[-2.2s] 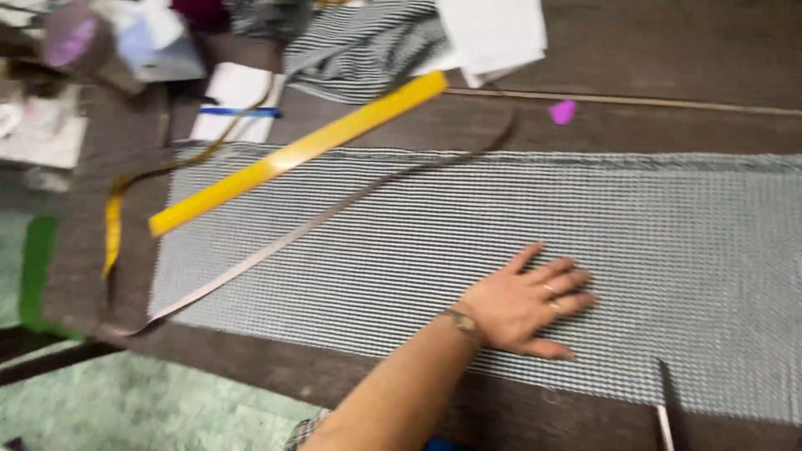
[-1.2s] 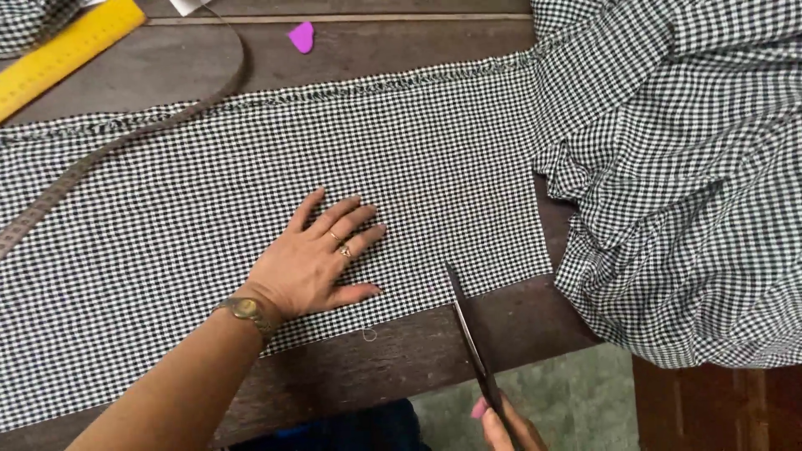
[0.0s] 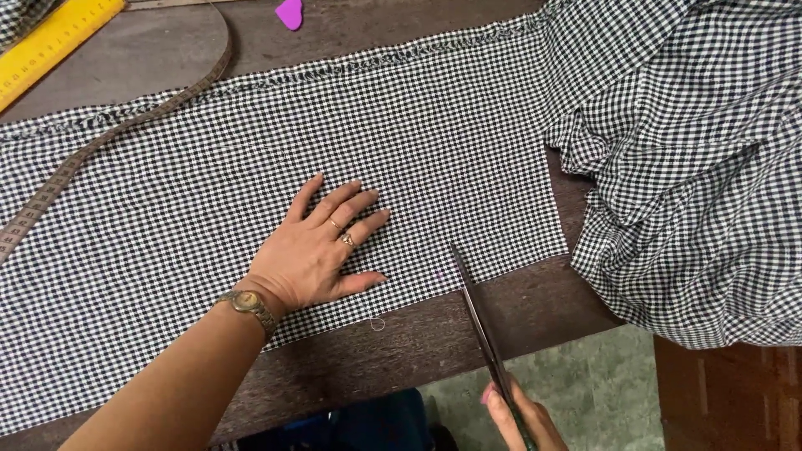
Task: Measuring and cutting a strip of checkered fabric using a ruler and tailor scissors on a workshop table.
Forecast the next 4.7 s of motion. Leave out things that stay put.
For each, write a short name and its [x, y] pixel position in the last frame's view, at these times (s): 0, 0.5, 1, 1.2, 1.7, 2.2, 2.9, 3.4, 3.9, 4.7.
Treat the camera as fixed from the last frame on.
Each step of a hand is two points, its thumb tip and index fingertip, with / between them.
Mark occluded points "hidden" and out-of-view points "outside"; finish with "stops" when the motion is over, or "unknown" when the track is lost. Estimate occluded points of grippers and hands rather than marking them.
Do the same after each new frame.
tailor scissors: [491, 351] [494, 362] [492, 369] [493, 370] [496, 379] stops
left hand: [385, 284]/[389, 210] [384, 282]/[388, 210] [383, 283]/[386, 209] [383, 283]/[386, 209] [382, 281]/[384, 212] [385, 282]/[386, 213] [388, 283]/[390, 214] [412, 273]/[442, 216] [374, 250]/[398, 179] [374, 249]/[397, 178]
right hand: [492, 382]/[480, 404] [494, 409]/[480, 385] [489, 447]/[481, 377] outside/[489, 384] [490, 393]/[477, 400] [481, 392]/[464, 387] [494, 391]/[474, 377] [484, 401]/[467, 379] [490, 398]/[461, 397] [484, 394]/[476, 364]

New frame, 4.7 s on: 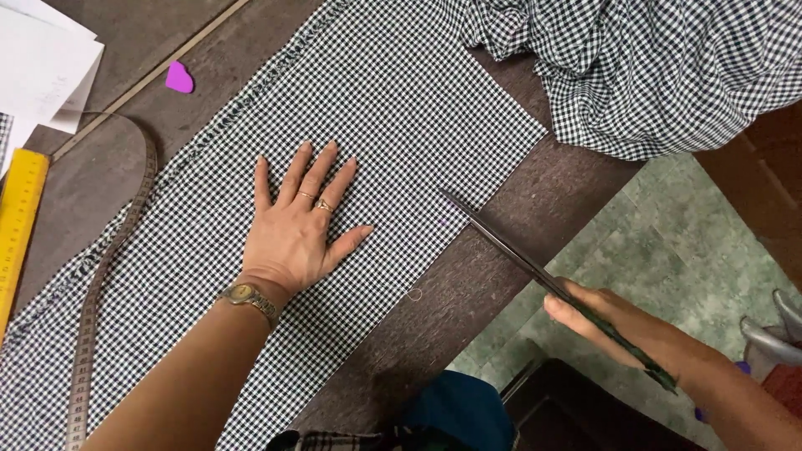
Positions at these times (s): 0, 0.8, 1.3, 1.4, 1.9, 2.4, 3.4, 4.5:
tailor scissors: [551, 284] [554, 286] [557, 285] [559, 283] [534, 261] [533, 264] [513, 241] [491, 224]
right hand: [544, 300]/[528, 281] [546, 299]/[529, 293] [546, 298]/[544, 309] [549, 296]/[558, 309] [529, 268]/[528, 254] [525, 271]/[510, 280] [497, 246]/[481, 252] [476, 231]/[474, 257]

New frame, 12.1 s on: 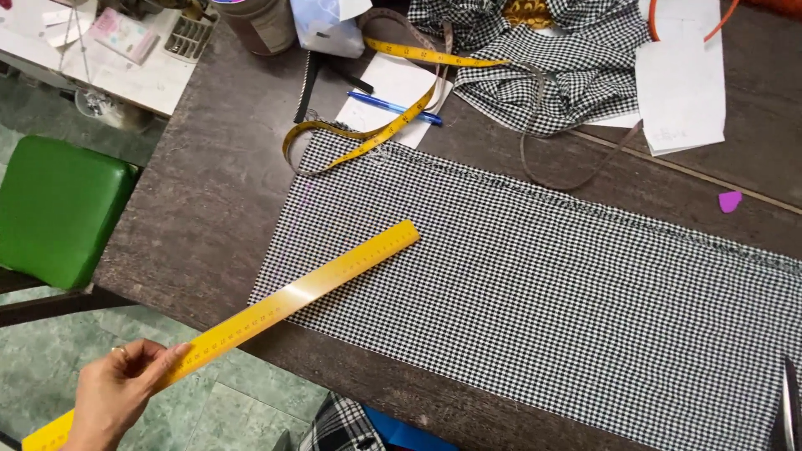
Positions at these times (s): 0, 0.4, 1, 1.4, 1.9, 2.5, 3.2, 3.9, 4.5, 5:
yellow ruler: [232, 333] [257, 329] [300, 319] [336, 310] [374, 315] [426, 322] [491, 320] [526, 312] [521, 310] [517, 311]
left hand: [180, 349]/[172, 372] [215, 336]/[203, 358] [264, 319]/[245, 339] [309, 305]/[286, 319] [346, 310]/[322, 322] [402, 321]/[379, 327] [477, 315]/[453, 316] [508, 305]/[483, 307] [497, 299]/[470, 301] [493, 301]/[467, 300]

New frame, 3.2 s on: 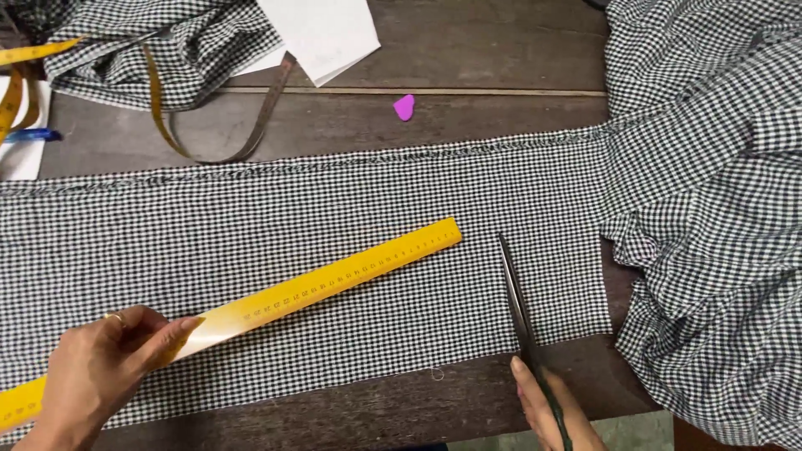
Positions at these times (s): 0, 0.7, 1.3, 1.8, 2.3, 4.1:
tailor scissors: [530, 353] [533, 353] [531, 358] [525, 338] [524, 338] [631, 245]
yellow ruler: [226, 322] [260, 296] [265, 294] [263, 296] [266, 297] [286, 346]
left hand: [190, 329]/[174, 340] [219, 303]/[202, 316] [213, 301]/[192, 314] [213, 304]/[191, 314] [213, 302]/[192, 314] [256, 364]/[227, 378]
right hand: [515, 405]/[511, 361] [499, 445]/[516, 362] [520, 367]/[517, 403] [511, 335]/[513, 378] [509, 338]/[496, 363] [639, 268]/[620, 256]

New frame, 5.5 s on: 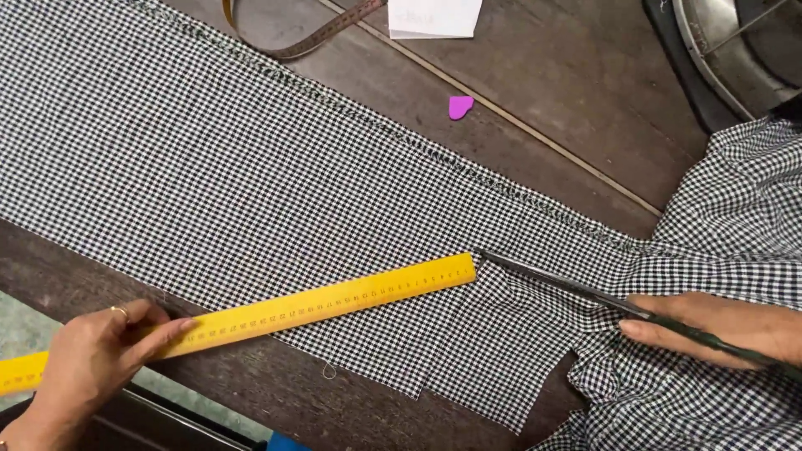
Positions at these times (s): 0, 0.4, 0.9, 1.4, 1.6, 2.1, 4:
tailor scissors: [633, 309] [633, 310] [628, 307] [614, 320] [615, 303] [629, 313] [624, 286]
yellow ruler: [238, 323] [239, 327] [244, 330] [339, 351] [354, 358] [375, 387] [362, 422]
left hand: [186, 333]/[161, 341] [182, 338]/[156, 347] [152, 387]/[145, 395] [260, 437]/[252, 448] outside outside outside
right hand: [636, 328]/[622, 306] [612, 325]/[605, 346] [611, 325]/[621, 352] [598, 336]/[616, 366] [606, 332]/[633, 354] [605, 335]/[652, 361] [658, 289]/[710, 306]

